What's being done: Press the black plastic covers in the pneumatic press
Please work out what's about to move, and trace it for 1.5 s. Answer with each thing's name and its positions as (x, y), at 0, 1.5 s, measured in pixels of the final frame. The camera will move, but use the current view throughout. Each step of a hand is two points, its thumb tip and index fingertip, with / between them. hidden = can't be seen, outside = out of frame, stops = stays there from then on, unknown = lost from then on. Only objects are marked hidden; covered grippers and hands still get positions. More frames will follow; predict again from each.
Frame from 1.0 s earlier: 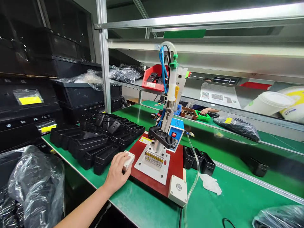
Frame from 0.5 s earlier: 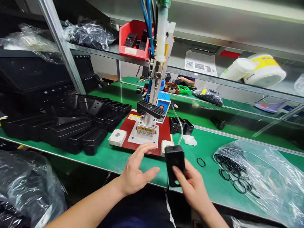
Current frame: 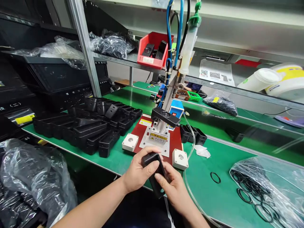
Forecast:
black plastic box housing: (155, 174) (167, 114)
left hand: (156, 161)/(158, 150) (159, 103)/(165, 106)
right hand: (156, 175)/(154, 162) (177, 115)/(171, 110)

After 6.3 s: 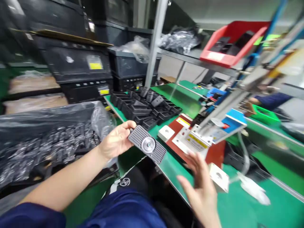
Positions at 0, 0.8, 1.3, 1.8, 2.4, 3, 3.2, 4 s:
ribbed black plastic cover: (148, 144) (221, 135) (217, 125) (215, 127) stops
black rubber ring: hidden outside outside outside outside outside (288, 217) hidden
left hand: (131, 132)/(134, 128) (216, 119)/(220, 122) (217, 107)/(219, 115) (213, 109)/(216, 116) (211, 112)/(213, 116) (203, 124)/(201, 113) (203, 135)/(205, 123) (197, 140)/(201, 133)
right hand: (176, 180)/(197, 156) (239, 143)/(239, 135) (229, 127)/(229, 123) (225, 129)/(227, 123) (271, 201)/(275, 199) outside (282, 217)/(282, 226) (223, 121)/(220, 119)

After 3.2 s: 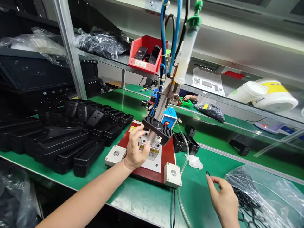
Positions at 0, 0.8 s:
left hand: (147, 143)/(144, 133) (145, 151)/(145, 143)
right hand: (207, 176)/(208, 181) (157, 126)/(155, 124)

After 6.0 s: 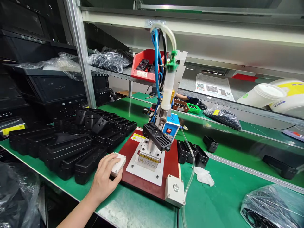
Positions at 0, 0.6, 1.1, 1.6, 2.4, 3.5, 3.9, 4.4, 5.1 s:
black plastic box housing: hidden hidden (183, 199) (148, 185) (140, 193) outside (160, 158) (157, 131) (156, 132)
left hand: (118, 168)/(121, 160) (119, 168)/(121, 160) (132, 208)/(132, 188) (133, 183)/(144, 184) (130, 172)/(135, 174) (127, 225)/(148, 205) (152, 138)/(155, 140) (153, 114)/(158, 120) (152, 119)/(158, 122)

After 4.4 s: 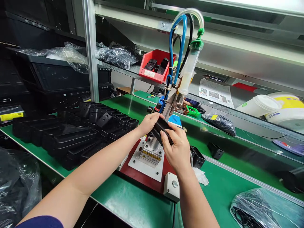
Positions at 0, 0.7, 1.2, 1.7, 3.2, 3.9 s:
black plastic box housing: (162, 131) (161, 131) (162, 133) (163, 133) outside (179, 207)
left hand: (159, 115)/(163, 120) (157, 119)/(163, 122) (157, 116)/(162, 121) (158, 121)/(162, 122) outside (187, 193)/(184, 186)
right hand: (163, 133)/(162, 132) (162, 133)/(162, 133) (162, 137)/(167, 130) (165, 136)/(164, 133) (199, 196)/(175, 204) (174, 224)/(188, 208)

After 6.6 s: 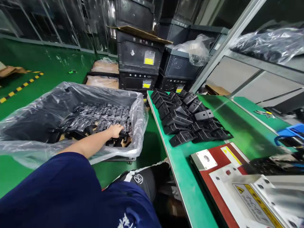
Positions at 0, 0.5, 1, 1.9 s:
angled black plastic cover: hidden (123, 118) (184, 165) outside
left hand: (126, 130)/(124, 128) (126, 117)/(124, 115) (180, 147)/(181, 149) outside

